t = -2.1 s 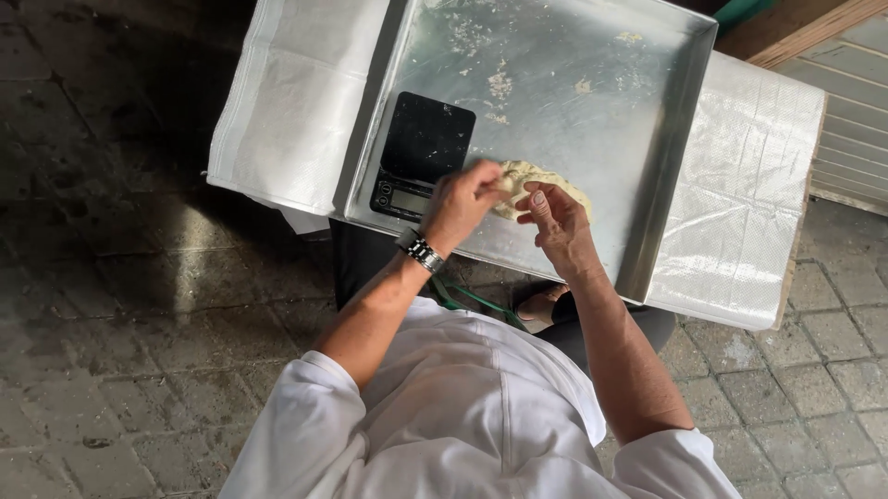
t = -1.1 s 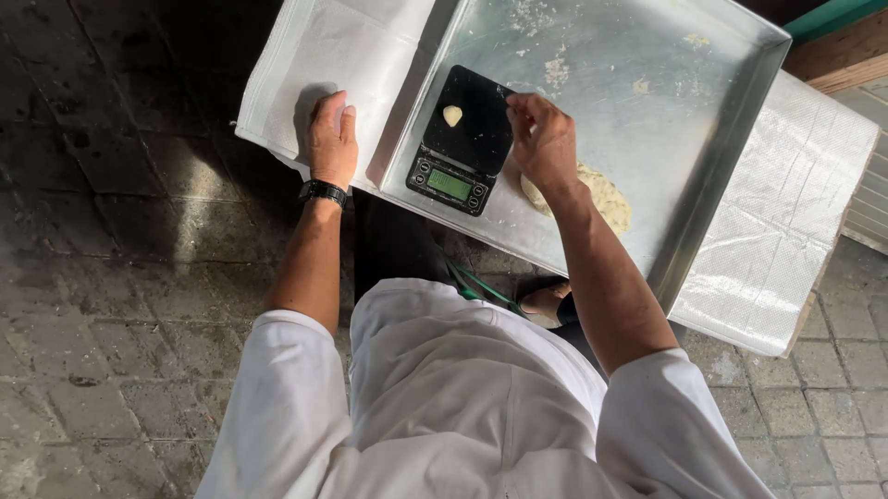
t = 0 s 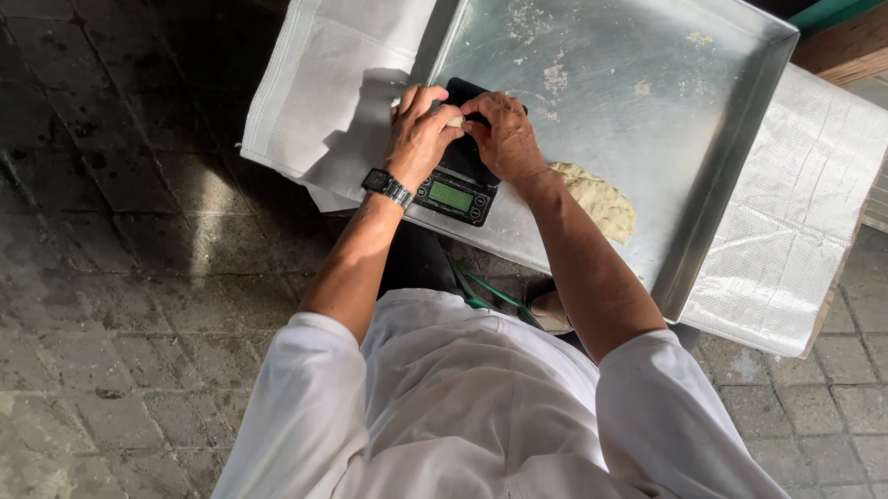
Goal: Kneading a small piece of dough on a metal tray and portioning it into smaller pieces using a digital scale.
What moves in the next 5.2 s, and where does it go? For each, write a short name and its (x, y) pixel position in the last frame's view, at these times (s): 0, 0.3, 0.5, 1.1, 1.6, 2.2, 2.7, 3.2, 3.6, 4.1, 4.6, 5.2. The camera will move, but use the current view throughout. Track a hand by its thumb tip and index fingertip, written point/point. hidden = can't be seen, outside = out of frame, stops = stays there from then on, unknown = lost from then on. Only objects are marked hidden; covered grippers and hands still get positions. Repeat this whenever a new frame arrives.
small piece of dough: (455, 122) (470, 126) (482, 140) (486, 124) (477, 120) (477, 120) (477, 120) (488, 126) (486, 137) (479, 130) (472, 123) (472, 123)
left hand: (460, 132)/(456, 116) (480, 140)/(481, 115) (490, 149)/(495, 135) (464, 118)/(490, 101) (439, 98)/(449, 90) (347, 105)/(351, 93) (418, 120)/(413, 108) (492, 133)/(493, 130) (488, 142)/(495, 135) (481, 129)/(486, 118) (385, 98)/(382, 77) (363, 108)/(362, 98)
right hand: (465, 123)/(462, 110) (474, 120)/(473, 114) (492, 137)/(487, 139) (614, 181)/(607, 179) (647, 188)/(631, 181) (617, 177)/(612, 170) (549, 152)/(545, 143) (487, 127)/(495, 117) (495, 141)/(496, 134) (583, 195)/(589, 180) (667, 174)/(661, 161) (685, 201)/(680, 192)

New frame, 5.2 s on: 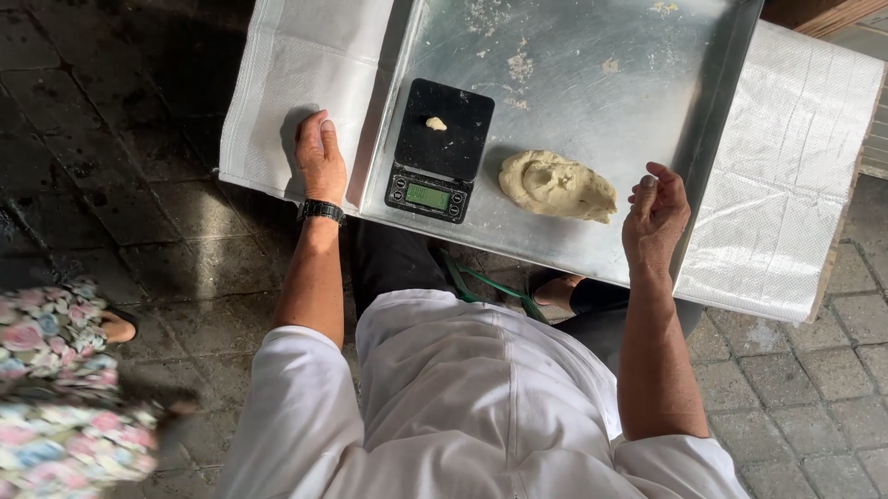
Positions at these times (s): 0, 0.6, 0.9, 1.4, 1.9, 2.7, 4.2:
left hand: (326, 121)/(324, 111) (325, 118)/(323, 108) (325, 118)/(323, 107) (424, 129)/(430, 102) (468, 122)/(474, 116) (547, 102)/(584, 90) (549, 167)/(546, 128)
right hand: (652, 175)/(648, 167) (660, 179)/(656, 171) (666, 190)/(663, 178) (575, 496)/(548, 476) (664, 186)/(661, 143) (584, 133)/(606, 104) (554, 198)/(549, 178)

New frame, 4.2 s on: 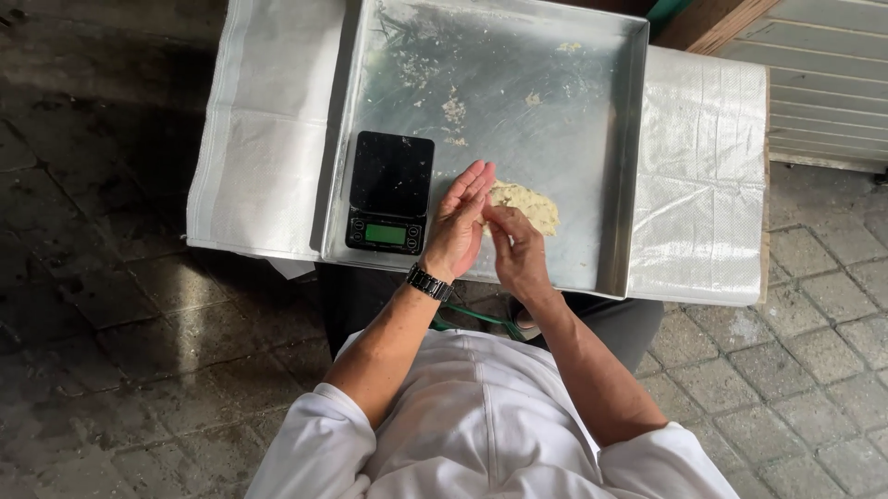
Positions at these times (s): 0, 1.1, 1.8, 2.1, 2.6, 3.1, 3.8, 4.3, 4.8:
left hand: (486, 194)/(478, 162) (464, 179)/(514, 138) (447, 169)/(502, 123) (451, 166)/(497, 115) (458, 186)/(515, 142) (442, 158)/(495, 103) (464, 179)/(517, 132) (465, 169)/(519, 130) (463, 194)/(496, 121)
right hand: (496, 221)/(488, 204) (521, 159)/(542, 90) (482, 215)/(506, 114) (463, 244)/(484, 141) (475, 218)/(506, 115) (486, 234)/(502, 136) (480, 229)/(503, 122) (479, 221)/(504, 135) (502, 177)/(523, 94)

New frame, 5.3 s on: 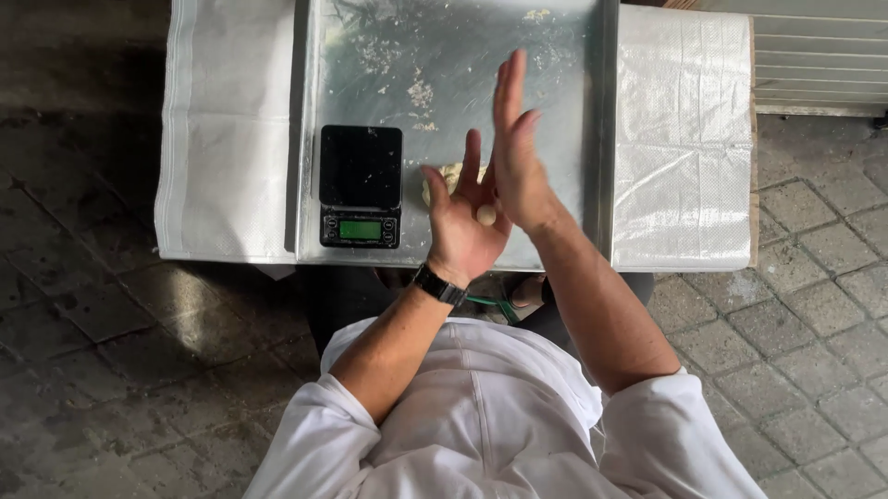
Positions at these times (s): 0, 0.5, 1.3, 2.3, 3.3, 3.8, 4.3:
small piece of dough: (486, 215) hidden hidden (456, 207) (459, 204) (461, 202) hidden
left hand: (423, 169)/(478, 135) (415, 204)/(440, 134) (421, 206)/(445, 145) (391, 162)/(451, 119) (408, 248)/(428, 155) (399, 161)/(459, 124) (439, 184)/(451, 146)
right hand: (529, 119)/(512, 57) (444, 198)/(457, 107) (427, 221)/(437, 131) (484, 216)/(484, 163) (434, 228)/(448, 128) (487, 195)/(498, 144) (493, 206)/(492, 191)

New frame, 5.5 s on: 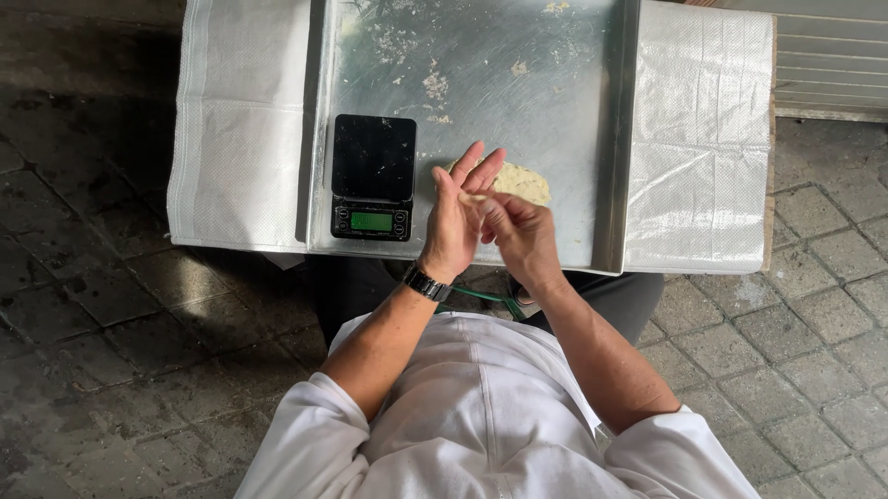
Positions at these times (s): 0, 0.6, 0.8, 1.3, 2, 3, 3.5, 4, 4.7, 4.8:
left hand: (431, 169)/(477, 141) (443, 213)/(471, 145) (428, 216)/(449, 138) (406, 275)/(407, 181) (417, 211)/(441, 140) (412, 164)/(470, 129) (444, 173)/(469, 134) (421, 166)/(467, 126) (420, 155)/(470, 119) (412, 163)/(473, 127)
right hand: (487, 201)/(480, 196) (461, 196)/(473, 133) (457, 191)/(470, 123) (422, 216)/(437, 135) (465, 176)/(473, 93) (477, 222)/(473, 183) (428, 210)/(431, 125) (420, 230)/(428, 135) (420, 246)/(413, 150) (466, 179)/(464, 87)

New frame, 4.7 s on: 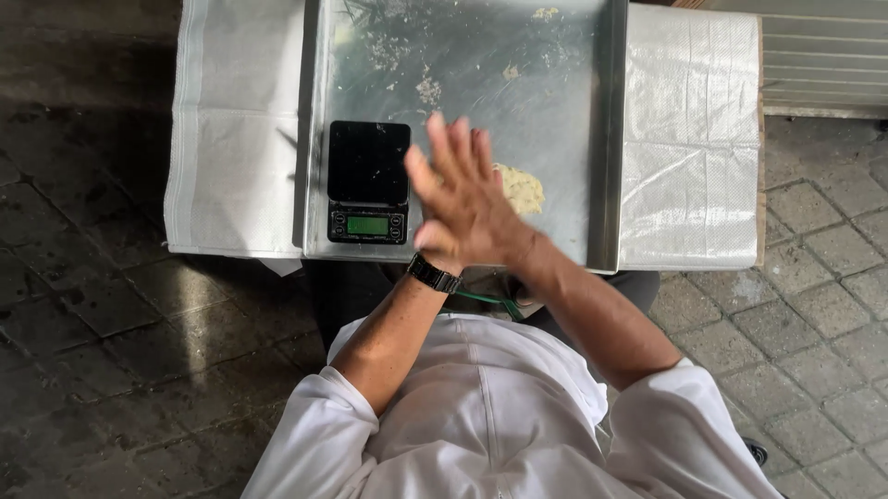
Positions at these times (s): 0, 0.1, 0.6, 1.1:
small piece of dough: hidden hidden (465, 200) (501, 169)
left hand: (415, 160)/(464, 123) (408, 168)/(467, 131) (398, 157)/(454, 118) (496, 171)/(496, 156)
right hand: (417, 247)/(408, 153) (460, 181)/(457, 92) (465, 217)/(470, 183) (505, 178)/(506, 164)

